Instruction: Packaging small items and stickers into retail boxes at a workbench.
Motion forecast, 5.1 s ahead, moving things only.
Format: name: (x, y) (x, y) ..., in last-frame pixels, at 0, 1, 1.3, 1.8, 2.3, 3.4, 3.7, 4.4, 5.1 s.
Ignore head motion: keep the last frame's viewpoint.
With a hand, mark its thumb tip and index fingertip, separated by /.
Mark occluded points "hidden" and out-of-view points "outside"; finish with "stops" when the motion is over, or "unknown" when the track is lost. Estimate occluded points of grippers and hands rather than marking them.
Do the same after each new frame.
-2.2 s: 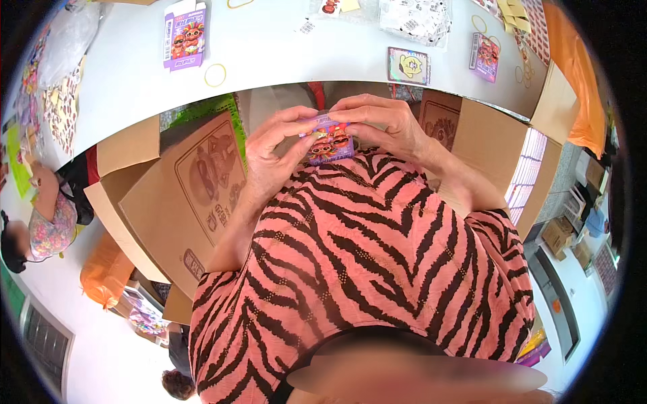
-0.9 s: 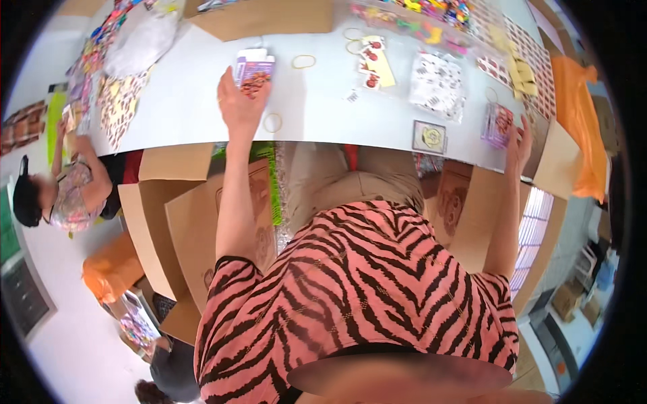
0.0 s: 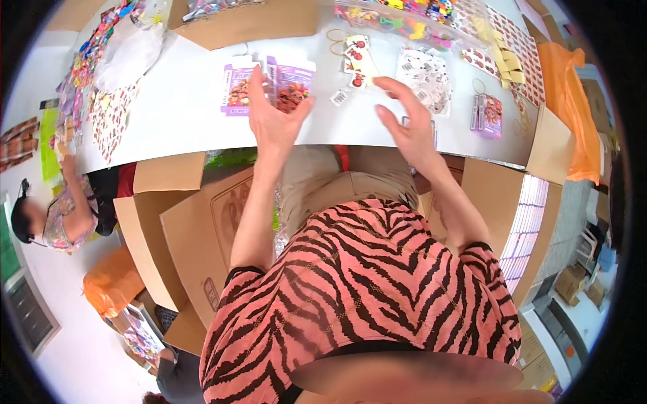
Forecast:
purple cartoon retail box: (291, 87) (346, 127) (343, 140) (340, 135) (363, 165) (356, 145) (350, 137) (356, 161) (361, 179)
left hand: (309, 101)/(255, 70) (342, 125)/(351, 116) (348, 138)/(350, 122) (367, 148)/(342, 114) (364, 182)/(385, 147) (382, 163)/(334, 117) (369, 149)/(325, 119) (347, 161)/(314, 125) (344, 168)/(341, 157)
right hand: (379, 108)/(376, 84) (359, 113)/(352, 93) (358, 123)/(358, 117) (352, 150)/(348, 136) (388, 128)/(357, 80) (363, 157)/(367, 145) (363, 143)/(368, 119) (369, 152)/(366, 131) (371, 163)/(370, 152)

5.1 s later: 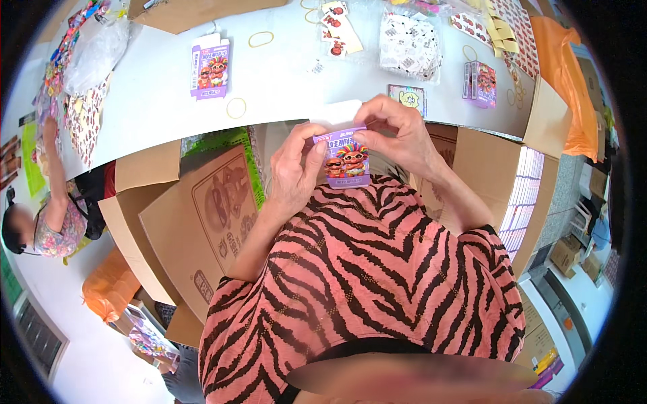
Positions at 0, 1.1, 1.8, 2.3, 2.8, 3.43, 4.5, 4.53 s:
purple cartoon retail box: (344, 156) (349, 163) (350, 169) (351, 170) (355, 165) (357, 121) (335, 98) (333, 96)
left hand: (325, 144)/(321, 132) (332, 139)/(331, 131) (335, 134)/(331, 137) (341, 156)/(337, 137) (354, 164)/(337, 121) (358, 134)/(338, 80) (345, 112)/(302, 62) (345, 111)/(301, 62)
right hand: (355, 137)/(352, 125) (363, 138)/(358, 133) (365, 145)/(365, 143) (369, 145)/(366, 141) (362, 142)/(355, 127) (374, 106)/(359, 84) (363, 89)/(357, 79) (363, 89)/(356, 79)

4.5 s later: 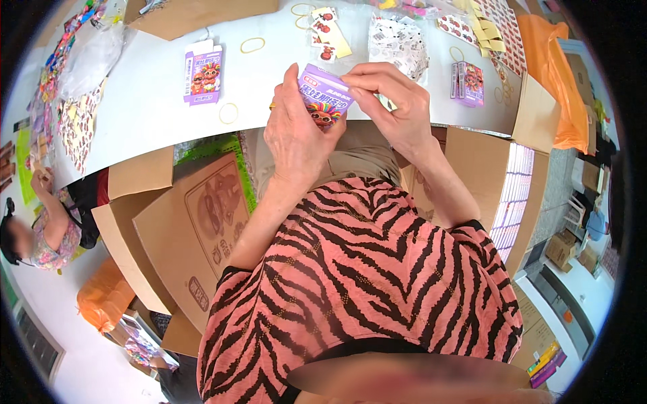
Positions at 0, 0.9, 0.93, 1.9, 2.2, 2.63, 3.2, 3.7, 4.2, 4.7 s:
purple cartoon retail box: (325, 99) (332, 110) (335, 112) (343, 161) (344, 159) (338, 146) (357, 156) (335, 121) (266, 67) (286, 62)
left hand: (337, 113)/(293, 65) (354, 119)/(298, 75) (355, 122)/(299, 78) (330, 144)/(329, 128) (330, 147)/(326, 129) (329, 135)/(320, 113) (339, 148)/(346, 115) (347, 140)/(346, 118) (285, 75)/(278, 64) (296, 71)/(287, 60)
right hand: (353, 91)/(347, 81) (351, 104)/(346, 80) (353, 103)/(348, 79) (354, 139)/(345, 128) (355, 142)/(344, 130) (353, 137)/(345, 103) (354, 124)/(345, 123) (347, 126)/(342, 106) (347, 38)/(336, 25) outside

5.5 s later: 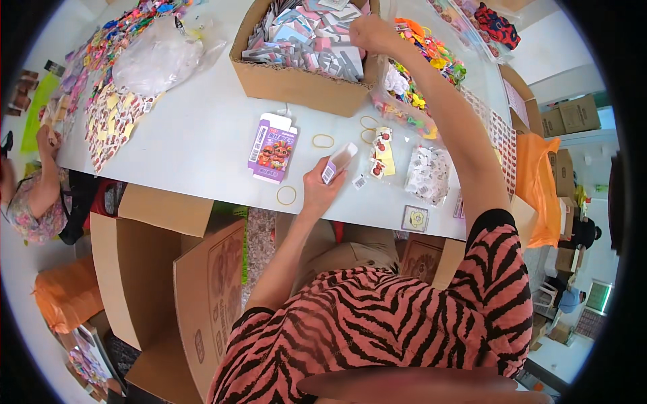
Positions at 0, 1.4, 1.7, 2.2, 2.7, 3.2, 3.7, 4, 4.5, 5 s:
purple cartoon retail box: (339, 164) (332, 177) (314, 163) (313, 171) (313, 173) (312, 173) (327, 172) (342, 189) (341, 183) (307, 182)
small yellow plastic toy: hidden hidden hidden hidden hidden (424, 84) (380, 146) (368, 188) hidden hidden
left hand: (342, 173)/(336, 161) (347, 192)/(345, 175) (333, 177)/(329, 164) (324, 178)/(320, 165) (323, 181)/(320, 167) (324, 181)/(320, 167) (336, 187)/(334, 173) (354, 199)/(350, 182) (354, 199)/(351, 182) (325, 188)/(322, 175)
right hand: (355, 37)/(356, 36) (373, 179)/(370, 171) (429, 118)/(425, 101) (409, 99)/(407, 88) (409, 101)/(411, 94) (425, 84)/(427, 85) (390, 152)/(386, 140) (374, 192)/(368, 182) (395, 179)/(389, 164) (405, 160)/(402, 150)

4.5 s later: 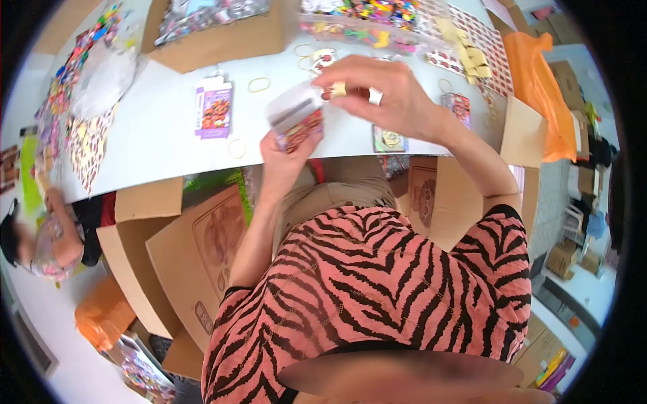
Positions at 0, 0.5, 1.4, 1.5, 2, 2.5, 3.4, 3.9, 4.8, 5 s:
purple cartoon retail box: (297, 121) (259, 130) (300, 148) (309, 149) (311, 150) (313, 131) (264, 139) (259, 141) (288, 144) (288, 147)
small red cartoon sticker with yellow backing: hidden hidden (331, 62) (330, 71) (323, 139) (317, 131) hidden hidden hidden hidden
small red cartoon sticker with yellow backing: hidden hidden hidden hidden (333, 119) (354, 149) hidden hidden (378, 49) (376, 44)
left hand: (317, 135)/(309, 117) (281, 132)/(275, 119) (307, 152)/(298, 133) (313, 153)/(304, 131) (319, 154)/(309, 128) (331, 142)/(321, 121) (286, 137)/(275, 121) (281, 143)/(273, 128) (307, 149)/(301, 134) (308, 150)/(301, 134)
right hand: (342, 97)/(324, 81) (375, 78)/(368, 68) (348, 63)/(347, 58) (359, 79)/(358, 71) (348, 130)/(345, 125) (337, 121)/(322, 110) (356, 174)/(355, 157) (367, 184)/(358, 178) (381, 54)/(374, 38) (379, 56)/(370, 37)

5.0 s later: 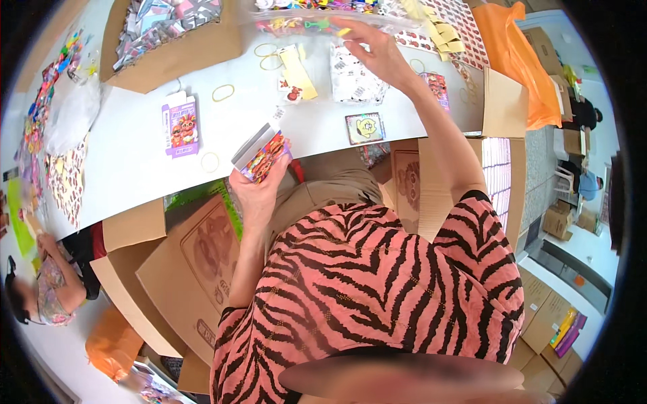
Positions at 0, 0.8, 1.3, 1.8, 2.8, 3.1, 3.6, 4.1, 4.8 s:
purple cartoon retail box: (262, 155) (273, 148) (284, 143) (314, 123) (315, 124) (320, 120) (323, 129) (323, 156) (319, 162)
small white printed label: hidden hidden (360, 45) (367, 45) (368, 45) (361, 61) hidden hidden hidden
left hand: (283, 155)/(274, 139) (293, 153)/(285, 138) (300, 150)/(292, 134) (326, 142)/(319, 123) (328, 142)/(322, 125) (334, 141)/(328, 124) (341, 148)/(336, 130) (333, 164)/(326, 132) (312, 176)/(284, 141)
right hand: (349, 43)/(337, 25) (346, 67)/(343, 61) (359, 50)/(360, 46) (371, 50)/(369, 42) (377, 55)/(368, 39) (369, 65)/(360, 47) (348, 116)/(336, 107) (360, 155)/(360, 122) (337, 153)/(328, 134)

